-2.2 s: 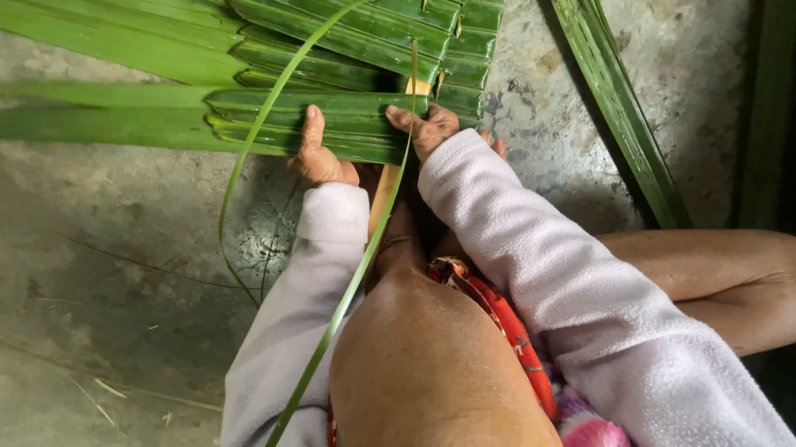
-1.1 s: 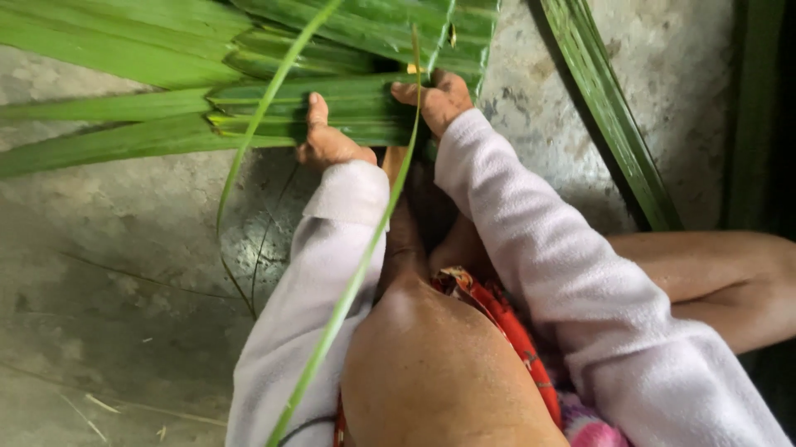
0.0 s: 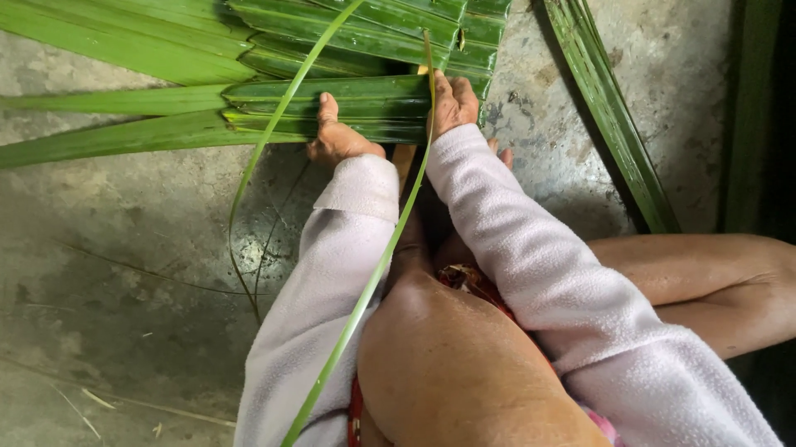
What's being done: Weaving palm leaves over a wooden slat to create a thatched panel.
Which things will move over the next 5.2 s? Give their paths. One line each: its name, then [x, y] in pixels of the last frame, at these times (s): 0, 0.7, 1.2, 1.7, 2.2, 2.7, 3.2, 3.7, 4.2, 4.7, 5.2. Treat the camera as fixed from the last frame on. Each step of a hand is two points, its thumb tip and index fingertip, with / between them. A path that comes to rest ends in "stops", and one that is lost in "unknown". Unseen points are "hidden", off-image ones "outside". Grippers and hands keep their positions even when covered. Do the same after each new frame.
folded green palm leaves: [298, 112] [291, 105] [290, 95] [299, 102] [296, 94] [291, 91] [290, 95] [299, 101] [291, 91] [294, 95] [283, 91]
left hand: [319, 97]/[326, 121] [315, 77]/[322, 107] [318, 69]/[315, 96] [316, 76]/[307, 108] [323, 74]/[315, 100] [311, 61]/[309, 80] [314, 72]/[306, 90] [322, 54]/[309, 92] [308, 79]/[318, 91] [309, 82]/[320, 96] [298, 79]/[310, 110]
right hand: [443, 77]/[446, 81] [397, 178]/[428, 131] [393, 184]/[401, 179] [396, 187]/[399, 184] [396, 187]/[403, 187] [461, 105]/[422, 109] [477, 88]/[425, 90] [499, 81]/[442, 92] [515, 88]/[417, 71] [523, 87]/[418, 71] [422, 88]/[433, 78]

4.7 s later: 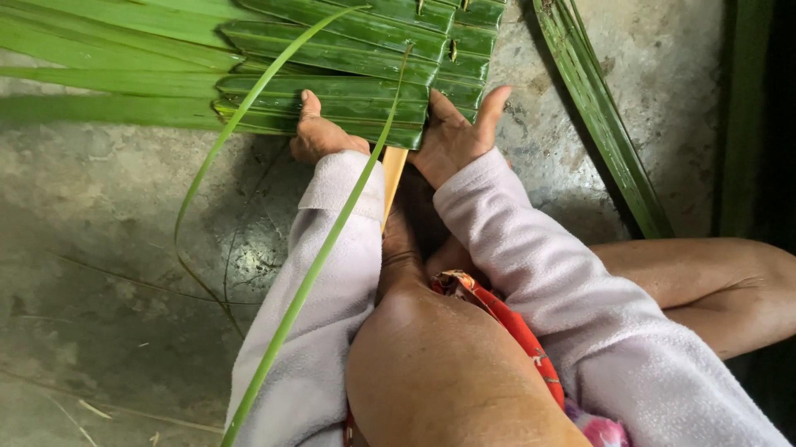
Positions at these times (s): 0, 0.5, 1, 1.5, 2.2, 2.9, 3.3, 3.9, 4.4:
folded green palm leaves: [286, 107] [275, 103] [279, 103] [275, 96] [275, 90] [274, 78] [274, 81] [271, 81] [277, 66]
left hand: [300, 94]/[312, 107] [289, 91]/[302, 121] [295, 92]/[305, 116] [293, 81]/[302, 108] [295, 80]/[301, 109] [297, 72]/[296, 99] [303, 77]/[296, 111] [298, 76]/[296, 90] [307, 71]/[297, 83]
right hand: [511, 96]/[408, 82] [413, 98]/[425, 88] [423, 84]/[433, 52] [430, 122]/[425, 61] [429, 123]/[422, 61] [431, 120]/[425, 63] [434, 101]/[426, 62] [425, 86]/[420, 59] [425, 83]/[425, 71]

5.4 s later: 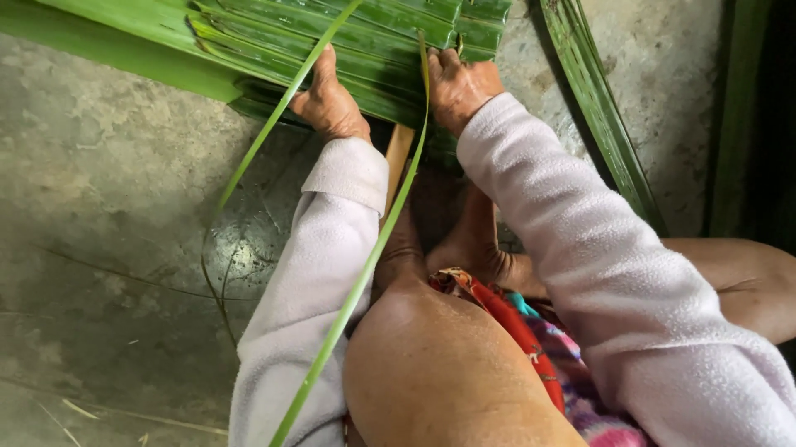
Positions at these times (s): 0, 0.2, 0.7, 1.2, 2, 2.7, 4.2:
folded green palm leaves: [289, 47] [291, 41] [299, 51] [300, 48] [302, 59] [311, 73] [309, 70]
palm thatch panel on a wooden slat: [381, 30] [381, 24] [386, 36] [389, 37] [391, 37] [401, 31] [400, 34]
left hand: [321, 52]/[307, 66] [321, 46]/[308, 68] [324, 48]/[309, 43] [328, 44]/[315, 56] [335, 54]/[314, 81] [337, 63]/[336, 63] [335, 61]/[341, 64]
right hand: [435, 74]/[434, 47] [437, 76]/[432, 46] [443, 106]/[448, 81] [422, 122]/[426, 107] [434, 102]/[440, 90] [421, 78]/[431, 63] [412, 67]/[442, 57]

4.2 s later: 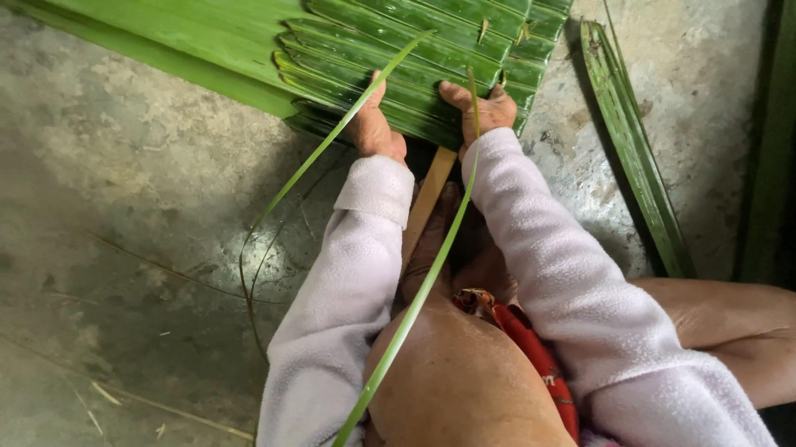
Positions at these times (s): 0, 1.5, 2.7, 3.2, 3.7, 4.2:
palm thatch panel on a wooden slat: [440, 55] [437, 50] [424, 41] [421, 44] [417, 36] [414, 38]
long thin green stitching strip: [445, 248] [445, 248] [445, 248] [399, 216] [433, 241] [425, 244]
left hand: [375, 74]/[379, 77] [414, 90]/[419, 97] [419, 94]/[412, 95] [421, 97]/[418, 95] stops
right hand: [448, 87]/[478, 80] [447, 81]/[474, 74] [467, 46]/[463, 18] [441, 52]/[427, 19] [431, 38]/[433, 26] [434, 38]/[431, 29]

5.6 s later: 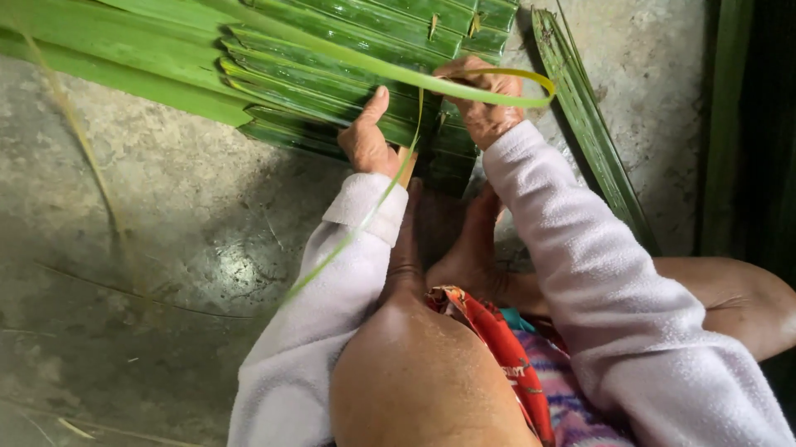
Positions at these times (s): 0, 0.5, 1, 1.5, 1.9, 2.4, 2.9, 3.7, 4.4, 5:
folded green palm leaves: [311, 87] [309, 85] [308, 90] [308, 90] [306, 87] [304, 90] [312, 82] [307, 87] [310, 65] [321, 65]
palm thatch panel on a wooden slat: [383, 60] [381, 59] [380, 64] [380, 57] [376, 52] [376, 55] [387, 51] [381, 56] [392, 42] [406, 43]
long thin green stitching strip: [460, 89] [456, 58] [454, 69] [418, 61] [407, 60] [411, 60] [411, 60] [409, 65] [418, 51] [421, 41]
left hand: [378, 93]/[378, 94] [378, 93]/[380, 92] [378, 97]/[380, 98] [379, 93]/[378, 92] [377, 95]/[380, 94] [375, 93]/[377, 90] [380, 89]/[379, 89] [378, 92]/[371, 90] [378, 74]/[379, 74] [387, 81]/[384, 75]
right hand: [436, 86]/[440, 80] [427, 90]/[428, 72] [429, 91]/[425, 80] [422, 86]/[413, 85] [427, 91]/[422, 59] [440, 104]/[450, 78] [550, 83]/[564, 13] [421, 83]/[415, 78] [422, 107]/[421, 81] [428, 124]/[425, 119]

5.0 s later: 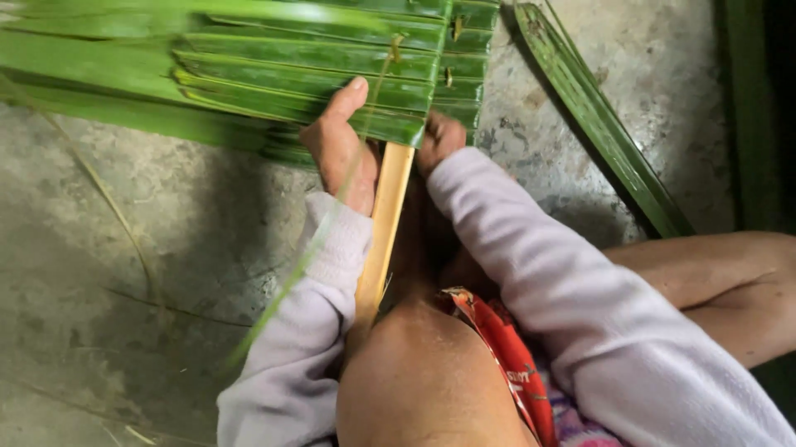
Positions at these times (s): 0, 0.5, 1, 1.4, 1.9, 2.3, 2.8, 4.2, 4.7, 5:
folded green palm leaves: [289, 87] [299, 99] [302, 99] [297, 100] [296, 101] [296, 97] [302, 106] [300, 110] [290, 104] [295, 116]
palm thatch panel on a wooden slat: [368, 50] [369, 58] [372, 57] [366, 58] [367, 60] [366, 54] [370, 60] [370, 65] [365, 65] [362, 73]
long thin green stitching strip: [393, 42] [395, 53] [395, 53] [395, 53] [394, 55] [395, 53] [398, 61] [396, 66] [386, 85] [386, 85]
left hand: [355, 91]/[353, 85] [356, 93]/[359, 87] [359, 95]/[361, 86] [355, 98]/[358, 90] [359, 95]/[361, 89] [363, 93]/[360, 94] [374, 92]/[355, 102] [375, 87]/[338, 94] [373, 95]/[341, 96] [373, 98]/[348, 107]
right hand: [417, 123]/[413, 118] [422, 176]/[420, 123] [412, 166]/[401, 148] [412, 180]/[401, 172] [420, 155]/[418, 155] [411, 143]/[405, 123] [406, 135]/[409, 138] [400, 140]/[398, 129] [386, 127]/[391, 112] [385, 129]/[389, 129]

